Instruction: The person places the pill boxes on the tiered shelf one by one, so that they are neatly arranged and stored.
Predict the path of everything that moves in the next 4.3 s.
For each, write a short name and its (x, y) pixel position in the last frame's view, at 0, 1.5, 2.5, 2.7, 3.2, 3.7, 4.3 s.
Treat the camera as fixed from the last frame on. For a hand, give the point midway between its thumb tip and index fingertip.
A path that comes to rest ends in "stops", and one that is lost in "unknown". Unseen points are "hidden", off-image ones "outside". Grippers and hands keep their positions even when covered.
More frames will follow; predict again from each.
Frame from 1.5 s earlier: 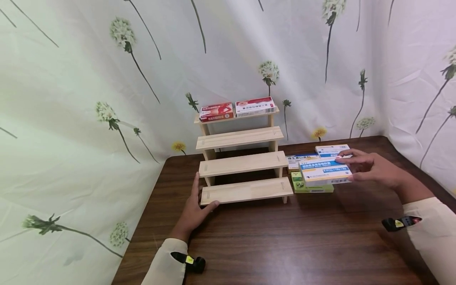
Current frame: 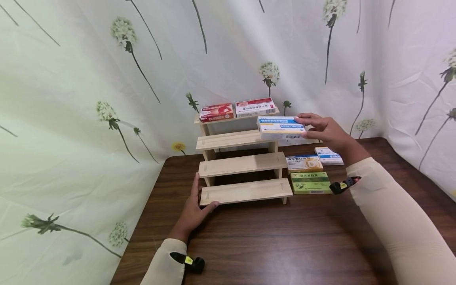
white pill box with blue bands and yellow stripe: (281, 127) (231, 137) (218, 138) stops
right hand: (289, 126) (238, 133) (222, 137) (222, 137) (222, 136) (224, 135) (243, 136)

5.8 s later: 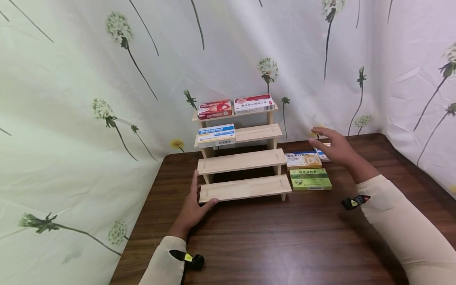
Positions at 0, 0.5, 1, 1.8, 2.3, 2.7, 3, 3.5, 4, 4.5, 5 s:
white pill box with single blue band: (326, 153) (326, 153) (326, 153) (326, 153) (326, 153) (332, 151) (332, 151) (332, 151) (334, 149) (335, 145) (334, 141)
right hand: (301, 136) (315, 137) (324, 136) (330, 144) (329, 147) (329, 150) (328, 153) (329, 152) (330, 149) (331, 146) (331, 143)

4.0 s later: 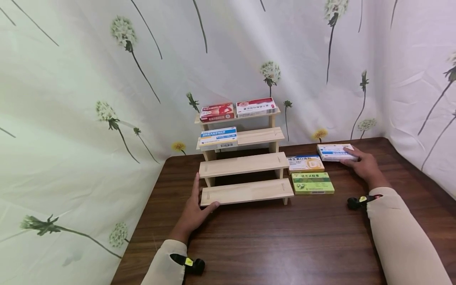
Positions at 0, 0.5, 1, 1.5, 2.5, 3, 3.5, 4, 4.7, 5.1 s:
white pill box with single blue band: (337, 153) (338, 149) (337, 145) (335, 141) (327, 130) (316, 129) (309, 129) (296, 133) (279, 132) (273, 133)
right hand: (333, 152) (334, 149) (334, 146) (332, 142) (324, 130) (314, 129) (307, 129) (293, 133) (277, 134) (270, 134)

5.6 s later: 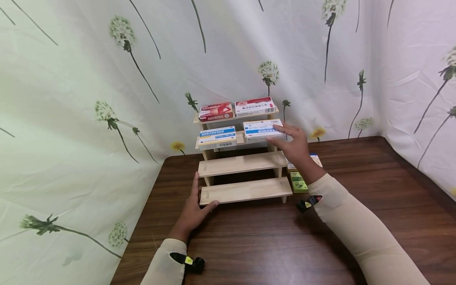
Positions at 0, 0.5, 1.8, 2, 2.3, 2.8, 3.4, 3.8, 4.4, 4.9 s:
right hand: (262, 132) (257, 134) (256, 133) (258, 133) (261, 132) (271, 133) (288, 139) (296, 143) (305, 151) (307, 153)

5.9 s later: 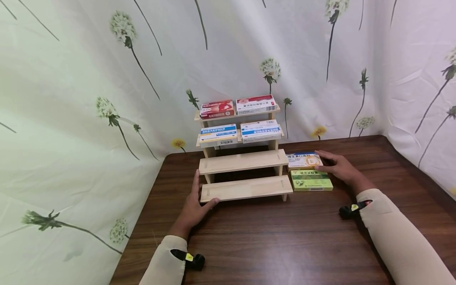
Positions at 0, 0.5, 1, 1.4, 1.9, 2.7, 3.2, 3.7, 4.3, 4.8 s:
orange and white vitamin D box: (305, 161) (305, 161) (304, 161) (305, 161) (306, 161) (307, 161) (309, 157) (312, 150) (311, 145) (312, 142)
right hand: (305, 159) (304, 160) (304, 160) (304, 161) (305, 161) (305, 160) (308, 156) (312, 150) (313, 145) (314, 143)

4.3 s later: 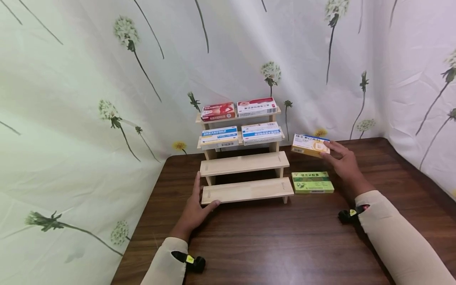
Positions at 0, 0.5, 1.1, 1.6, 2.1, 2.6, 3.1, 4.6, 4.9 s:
orange and white vitamin D box: (311, 146) (312, 143) (314, 145) (312, 149) (303, 155) (290, 157) (273, 160) (236, 163) (232, 162)
right hand: (314, 147) (314, 145) (318, 147) (317, 151) (308, 157) (295, 158) (278, 161) (240, 161) (234, 161)

